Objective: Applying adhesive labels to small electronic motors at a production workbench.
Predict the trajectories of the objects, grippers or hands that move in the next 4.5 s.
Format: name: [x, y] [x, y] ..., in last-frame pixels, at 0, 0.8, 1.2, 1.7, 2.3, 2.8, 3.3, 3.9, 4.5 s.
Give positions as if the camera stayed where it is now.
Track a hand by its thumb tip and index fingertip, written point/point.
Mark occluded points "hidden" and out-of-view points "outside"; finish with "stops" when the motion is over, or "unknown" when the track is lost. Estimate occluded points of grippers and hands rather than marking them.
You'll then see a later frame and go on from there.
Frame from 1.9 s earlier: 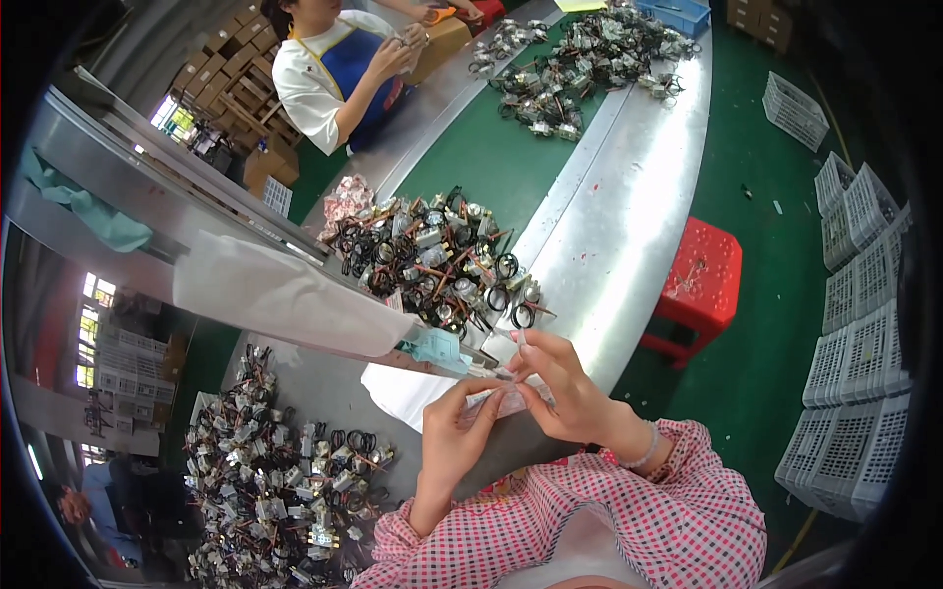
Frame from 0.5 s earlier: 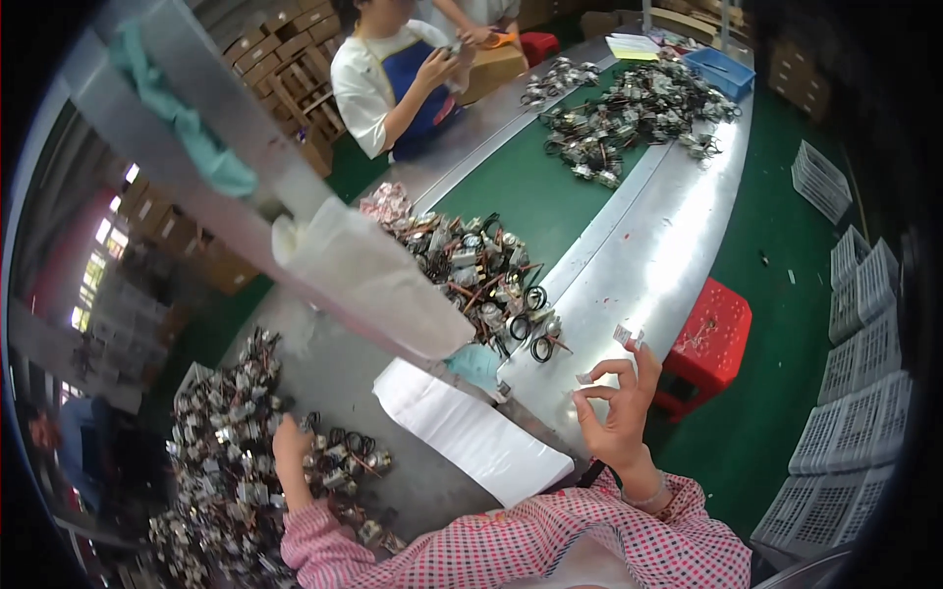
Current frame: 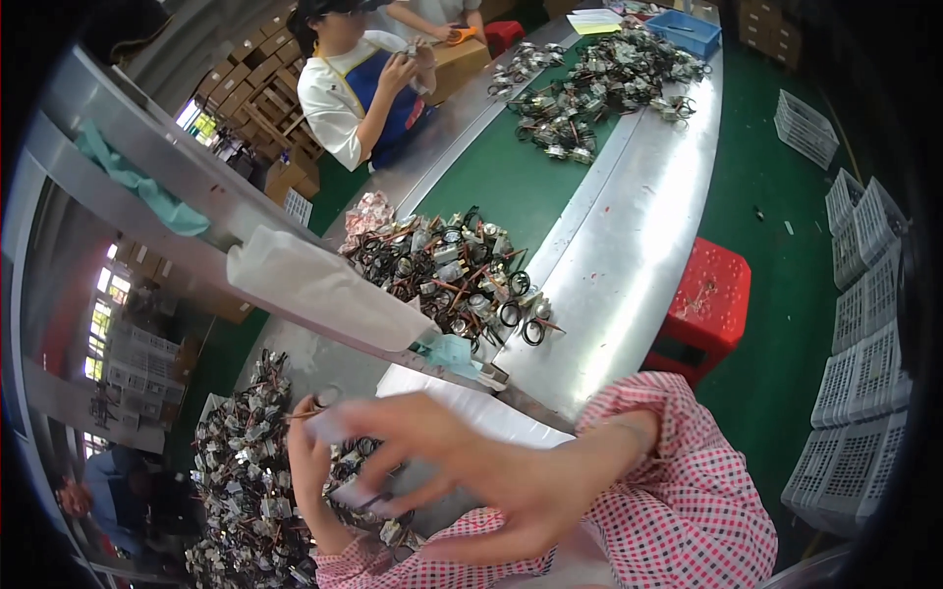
small grey motor with coiled wire: [324, 412] [337, 427] [335, 439] [342, 419] [340, 421] [347, 477] [397, 453] [394, 441] [395, 435]
red-edged white label: hidden hidden hidden hidden hidden [419, 479] [431, 485] [413, 462] [410, 453]
red-edged white label: hidden hidden hidden hidden hidden [406, 434] [450, 429] [432, 412] [426, 408]
red-edged white label: hidden hidden hidden hidden hidden [406, 367] [465, 325] [443, 309] [439, 310]
red-edged white label: [324, 427] [195, 467] [142, 479] hidden hidden [436, 322] [507, 280] [478, 268] [471, 272]
left hand: [326, 422]/[312, 400] [352, 439]/[318, 402] [354, 447]/[315, 407] [353, 438]/[326, 395] [342, 436]/[317, 399] [322, 504]/[315, 429] [366, 494]/[359, 392] [369, 478]/[364, 387] [374, 465]/[373, 387]
right hand: [435, 556]/[342, 418] outside/[193, 567] [299, 580]/[159, 532] outside/[94, 546] [334, 587]/[238, 560] [439, 486]/[434, 348] [453, 479]/[525, 283] [435, 453]/[506, 273] [430, 446]/[498, 277]

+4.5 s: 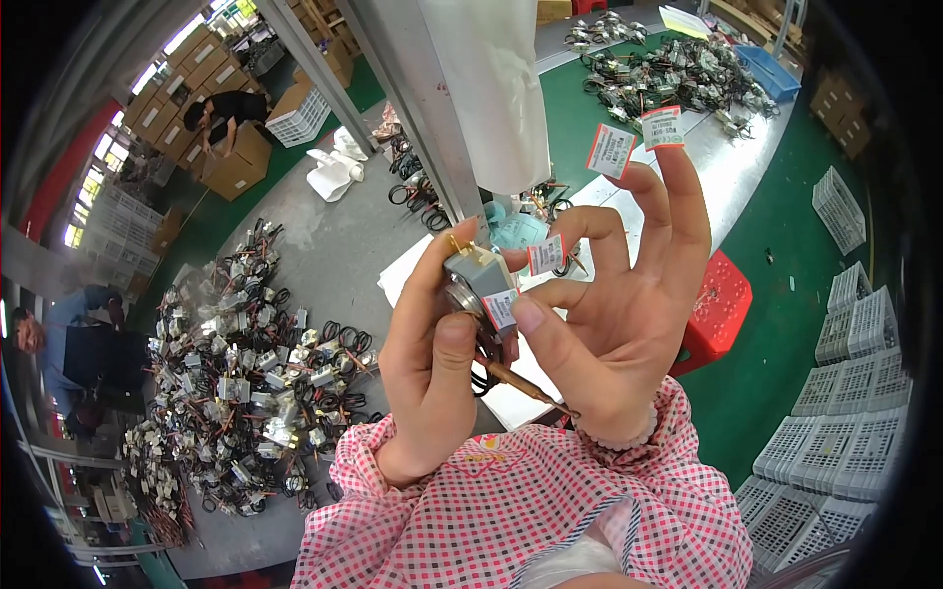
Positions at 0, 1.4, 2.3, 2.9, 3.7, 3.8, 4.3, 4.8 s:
small grey motor with coiled wire: [480, 286] [487, 291] [468, 300] hidden hidden hidden hidden [569, 182]
red-edged white label: [502, 308] [503, 321] [464, 313] hidden hidden hidden hidden hidden
red-edged white label: [545, 255] [544, 280] [685, 246] [720, 237] [688, 231] [684, 230] [665, 225] [645, 221]
red-edged white label: [610, 150] [642, 194] [722, 247] [743, 264] [711, 249] [707, 248] [688, 242] [669, 236]
red-edged white label: [663, 127] [706, 187] [608, 414] [764, 288] [730, 268] [727, 266] [707, 261] [686, 255]
left hand: [454, 313]/[458, 227] [449, 322]/[459, 236] [463, 313]/[443, 246] [341, 167]/[337, 151] [537, 209]/[552, 191] [524, 206]/[539, 180] [250, 251]/[245, 229] [231, 295]/[214, 278]
right hand: [530, 304]/[665, 149] [525, 317]/[707, 196] [518, 364]/[632, 344] [672, 291]/[745, 275] [651, 284]/[724, 264] [651, 284]/[717, 252] [642, 271]/[711, 249] [613, 278]/[688, 251]

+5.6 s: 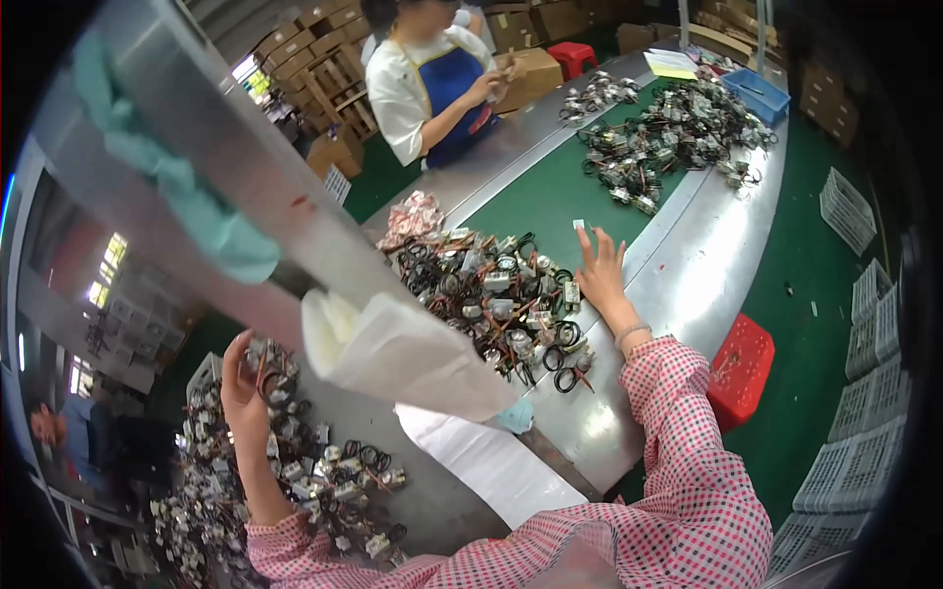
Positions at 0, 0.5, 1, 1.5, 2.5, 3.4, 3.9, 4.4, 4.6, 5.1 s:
small grey motor with coiled wire: [262, 365] [320, 360] [311, 374] [302, 391] [581, 468] [559, 459] [554, 454] [555, 457] [559, 457] [562, 450]
red-edged white label: hidden hidden hidden [666, 288] [599, 484] [572, 477] [571, 477] [570, 482] [574, 483] [578, 476]
red-edged white label: hidden hidden hidden [691, 254] [669, 375] [634, 373] [630, 373] [631, 378] stops
red-edged white label: hidden hidden hidden [725, 247] [742, 324] [693, 323] stops
left hand: [267, 374]/[247, 342] [321, 374]/[295, 336] [302, 394]/[313, 381] [288, 399]/[282, 360] [556, 513]/[540, 391] [541, 501]/[517, 389] [535, 493]/[516, 387] [534, 498]/[515, 388] [540, 498]/[519, 388] [542, 485]/[522, 389]
right hand: [583, 269]/[583, 228] [620, 291]/[636, 254] [728, 309]/[757, 289] [671, 298]/[722, 255] [616, 487]/[734, 332] [588, 482]/[701, 327] [587, 481]/[700, 330] [586, 487]/[698, 331] [586, 489]/[700, 333] [582, 481]/[692, 337]

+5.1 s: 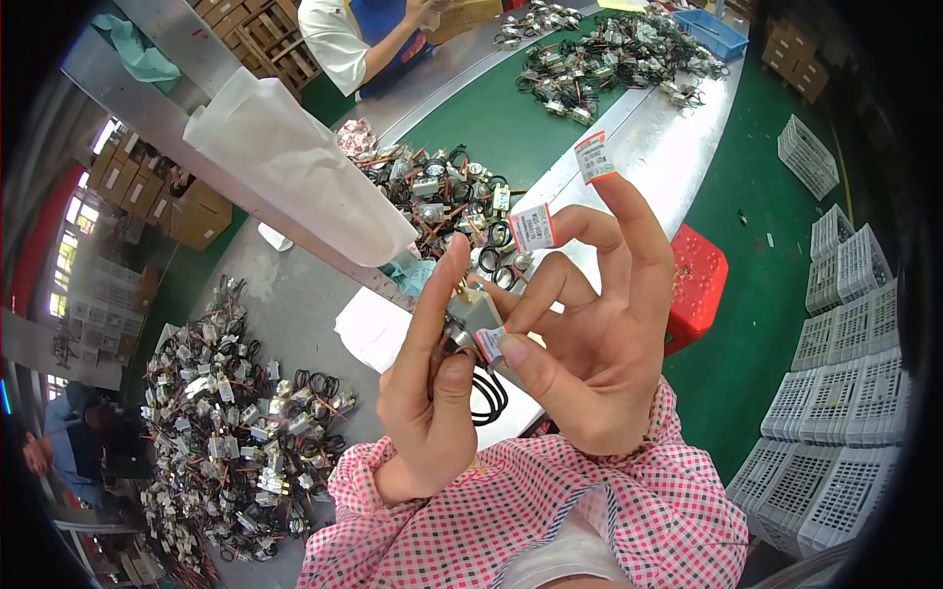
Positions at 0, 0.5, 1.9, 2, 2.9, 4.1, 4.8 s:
small grey motor with coiled wire: [474, 320] [504, 332] hidden hidden hidden hidden hidden
small grey motor with coiled wire: hidden hidden [290, 391] [290, 391] [272, 377] [410, 322] [446, 321]
red-edged white label: [492, 343] [517, 350] hidden hidden hidden hidden hidden
red-edged white label: [532, 228] [579, 191] [540, 230] [544, 232] [573, 207] [442, 343] [466, 334]
red-edged white label: [594, 156] [670, 178] [552, 212] [556, 214] [596, 196] [501, 227] [524, 244]
left hand: [452, 357]/[425, 258] [477, 357]/[459, 262] [313, 401]/[297, 388] [314, 403]/[293, 391] [274, 375]/[261, 367] [391, 358]/[352, 279] [433, 358]/[397, 281]
right hand: [502, 353]/[602, 175] [547, 314]/[674, 213] [531, 233]/[559, 191] [536, 235]/[565, 193] [568, 228]/[599, 198] [458, 351]/[521, 212] [491, 346]/[545, 233]

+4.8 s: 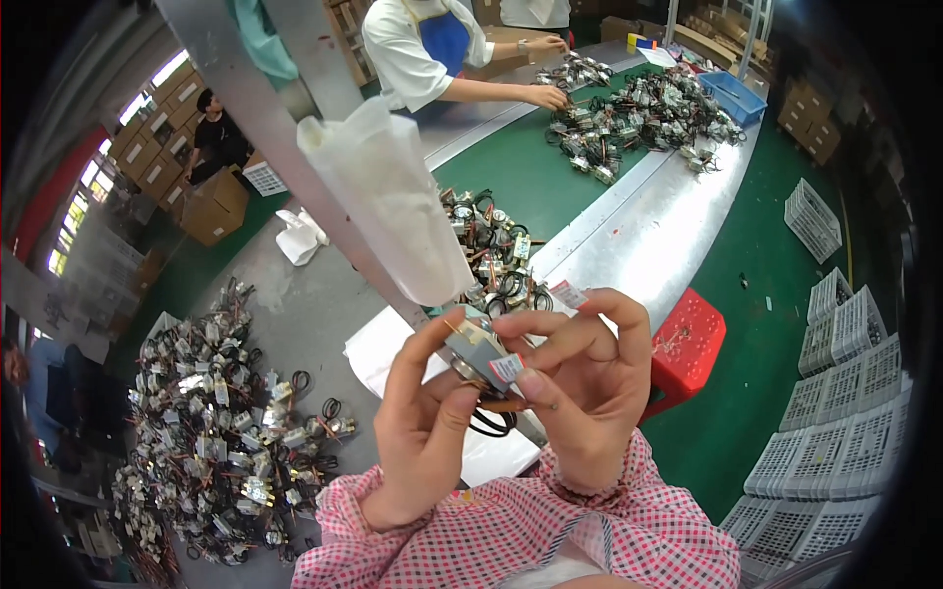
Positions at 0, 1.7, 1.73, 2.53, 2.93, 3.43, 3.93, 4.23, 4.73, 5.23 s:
small grey motor with coiled wire: [483, 355] [517, 352] [518, 353] [521, 353] [520, 352] [531, 344] [518, 331] [516, 312] [540, 318] [570, 253]
red-edged white label: [508, 368] [556, 361] [557, 361] [560, 362] [556, 363] [561, 358] [528, 344] [526, 323] [542, 331] hidden
red-edged white label: [569, 294] [614, 308] [615, 309] [620, 311] [619, 317] [612, 315] [569, 314] [624, 280] [636, 222] hidden
left hand: [468, 387]/[441, 312] [515, 392]/[467, 310] [515, 391]/[467, 310] [530, 390]/[468, 308] [521, 392]/[468, 308] [537, 368]/[479, 302] [523, 354]/[488, 300] [528, 329]/[492, 282] [530, 336]/[509, 277] [372, 438]/[366, 428]
right hand: [528, 381]/[588, 287] [567, 375]/[626, 282] [568, 374]/[626, 282] [574, 367]/[624, 279] [576, 376]/[625, 294] [576, 365]/[619, 297] [547, 364]/[595, 308] [589, 341]/[649, 290] [568, 339]/[642, 241] [573, 242]/[612, 232]

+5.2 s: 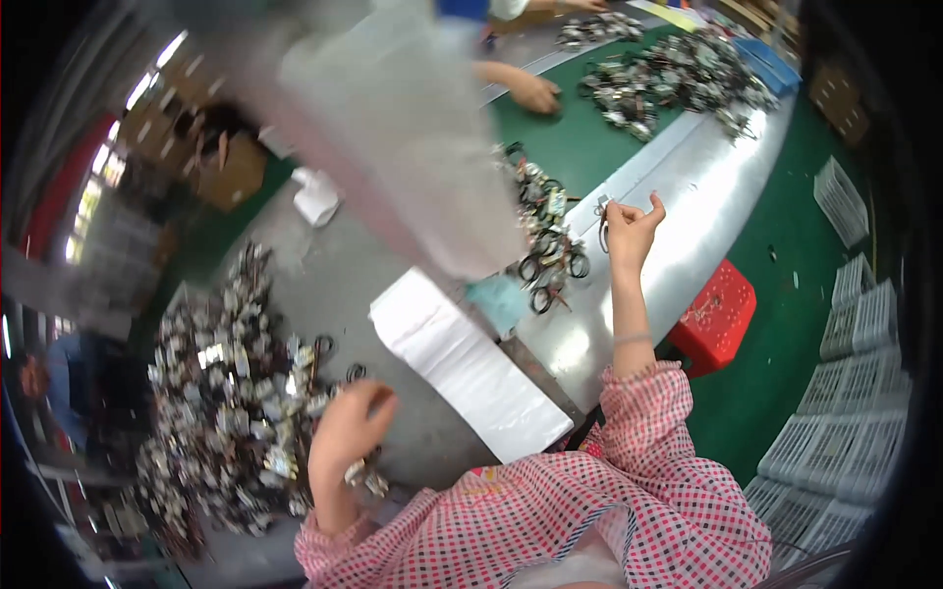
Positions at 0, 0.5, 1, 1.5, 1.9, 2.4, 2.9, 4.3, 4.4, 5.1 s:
small grey motor with coiled wire: hidden [318, 399] [305, 363] [401, 372] [440, 365] [444, 366] [439, 358] [443, 351] stops
red-edged white label: hidden hidden hidden [504, 435] [477, 400] [462, 398] [454, 388] [452, 376] stops
left hand: [397, 409]/[391, 397] [354, 390]/[348, 369] [323, 364]/[297, 356] [382, 392]/[361, 309] [425, 399]/[389, 314] [426, 408]/[394, 323] [422, 402]/[386, 317] [428, 382]/[402, 316] [429, 382]/[403, 315] [426, 378]/[397, 308]
right hand: [610, 205]/[651, 197] [578, 217]/[589, 200] [622, 203]/[626, 200] [525, 424]/[528, 407] [491, 398]/[495, 396] [478, 393]/[481, 389] [467, 389]/[472, 380] [466, 371]/[472, 367] stops

